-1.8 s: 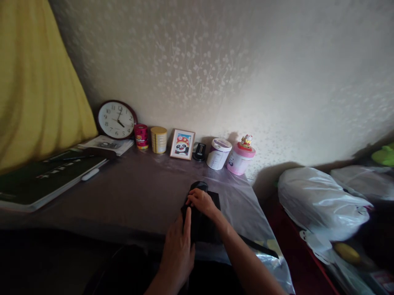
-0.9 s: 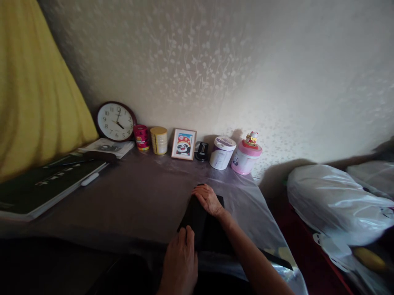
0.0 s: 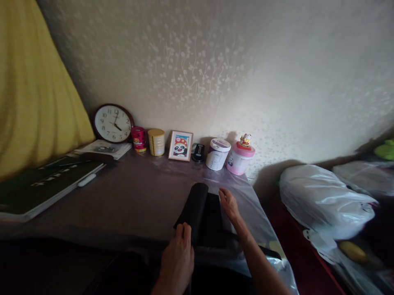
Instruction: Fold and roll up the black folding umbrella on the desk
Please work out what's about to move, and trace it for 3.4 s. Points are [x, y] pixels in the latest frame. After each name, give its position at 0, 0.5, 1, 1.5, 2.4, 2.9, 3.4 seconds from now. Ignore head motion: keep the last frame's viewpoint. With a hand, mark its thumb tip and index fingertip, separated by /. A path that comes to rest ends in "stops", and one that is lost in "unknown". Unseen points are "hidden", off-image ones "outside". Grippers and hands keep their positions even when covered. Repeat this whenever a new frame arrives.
left hand: [183, 244]/[188, 227] [184, 245]/[187, 227] [185, 245]/[186, 226] [184, 245]/[186, 227] [187, 250]/[184, 227] [198, 267]/[200, 247] [195, 262]/[192, 240]
right hand: [219, 192]/[217, 189] [218, 198]/[212, 198] [208, 207]/[204, 199] [201, 210]/[194, 202] [192, 198]/[203, 191] [194, 200]/[204, 192] [202, 197]/[210, 189]

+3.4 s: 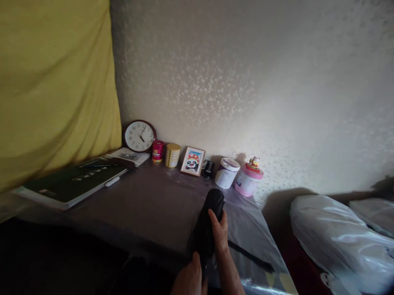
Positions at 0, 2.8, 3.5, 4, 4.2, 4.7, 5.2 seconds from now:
black folding umbrella: [208, 225] [225, 235] [232, 213] [228, 214] [226, 209] stops
left hand: [201, 277]/[199, 255] [223, 280]/[214, 242] [222, 248]/[216, 217] [230, 247]/[221, 223] [215, 243]/[212, 213] [227, 229]/[210, 206] [223, 232]/[213, 204]

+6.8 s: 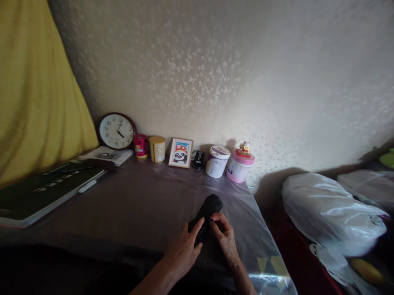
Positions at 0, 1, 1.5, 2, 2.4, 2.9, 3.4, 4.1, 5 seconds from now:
black folding umbrella: [205, 217] [203, 217] [204, 217] [203, 218] [201, 219] [197, 223] [194, 225] [196, 223] [188, 220]
left hand: [199, 242]/[203, 219] [198, 240]/[204, 224] [197, 242]/[202, 226] [194, 246]/[201, 227] [193, 246]/[195, 221] [187, 254]/[187, 222] [178, 259]/[183, 223] [170, 260]/[187, 224] [164, 239]/[172, 215]
right hand: [212, 223]/[212, 221] [214, 227]/[213, 225] [209, 225]/[206, 225] [206, 220]/[202, 222] [202, 218]/[199, 221] [205, 222]/[196, 215] [201, 214]/[193, 208] [216, 222]/[213, 219] [227, 229]/[221, 225]

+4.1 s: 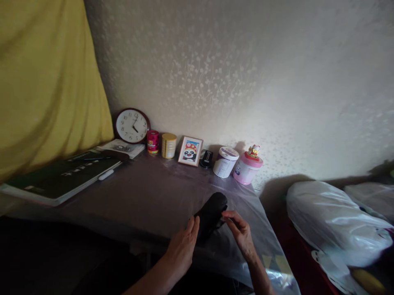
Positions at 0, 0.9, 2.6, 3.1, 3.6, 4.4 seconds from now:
black folding umbrella: [207, 217] [199, 214] [215, 212] [207, 203] [204, 208] [219, 221]
left hand: [183, 248]/[198, 218] [178, 229]/[185, 208] [193, 237]/[189, 233] [194, 230]/[188, 230] [195, 235]/[200, 215] unknown
right hand: [227, 218]/[223, 215] [234, 226]/[228, 222] unknown

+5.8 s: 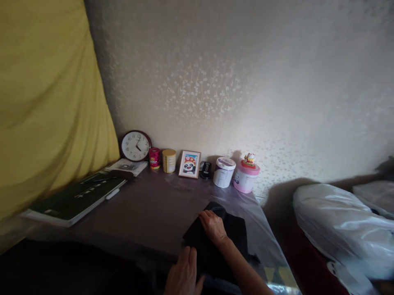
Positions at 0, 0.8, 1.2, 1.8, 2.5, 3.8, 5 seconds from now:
black folding umbrella: [212, 242] [215, 239] [215, 239] [213, 237] [213, 234] [207, 233] [209, 235]
left hand: [198, 275]/[196, 249] [200, 260]/[210, 241] [200, 259]/[210, 242] [199, 269]/[208, 242] [194, 266]/[202, 235] [198, 268]/[200, 241] [195, 253]/[206, 234]
right hand: [201, 216]/[199, 217] [206, 229]/[201, 228] [212, 206]/[208, 207] [214, 210]/[211, 208] unknown

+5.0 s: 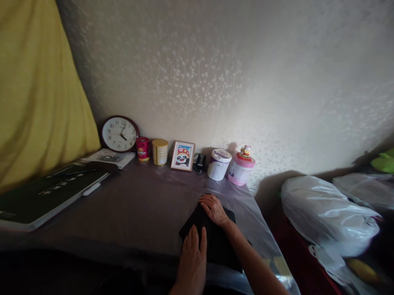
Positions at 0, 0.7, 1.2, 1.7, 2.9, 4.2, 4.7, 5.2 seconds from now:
left hand: [192, 251]/[202, 230] [193, 251]/[200, 230] [190, 253]/[199, 230] [190, 257]/[198, 230] [198, 247]/[203, 238] [196, 250]/[200, 229] [195, 257]/[199, 229] [191, 267]/[198, 230]
right hand: [202, 204]/[197, 203] [214, 199]/[211, 195] [237, 218]/[234, 221] [231, 211]/[228, 216] [200, 204]/[197, 207] [203, 210]/[197, 209] [229, 201]/[226, 203] [228, 211]/[226, 216]

